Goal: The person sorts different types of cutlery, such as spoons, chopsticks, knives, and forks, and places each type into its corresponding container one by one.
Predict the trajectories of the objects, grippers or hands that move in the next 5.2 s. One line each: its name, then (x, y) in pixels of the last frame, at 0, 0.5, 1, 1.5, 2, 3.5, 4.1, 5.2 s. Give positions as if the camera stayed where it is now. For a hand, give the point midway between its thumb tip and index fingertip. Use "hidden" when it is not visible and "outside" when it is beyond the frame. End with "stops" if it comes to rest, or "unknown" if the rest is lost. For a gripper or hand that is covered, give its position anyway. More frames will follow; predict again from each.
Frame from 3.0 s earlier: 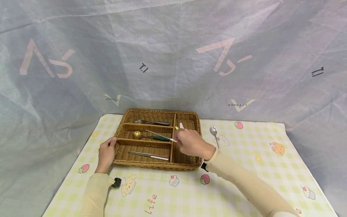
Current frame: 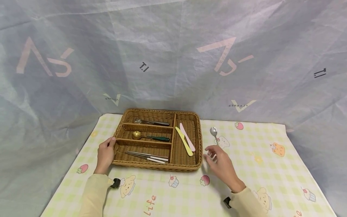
silver spoon with pale green handle: (217, 143) (217, 143) (218, 144) (218, 144) (218, 144) (229, 159) (215, 140) (155, 132)
right hand: (206, 153) (222, 149) (219, 148) (221, 149) (222, 150) (234, 164) (220, 147) (161, 133)

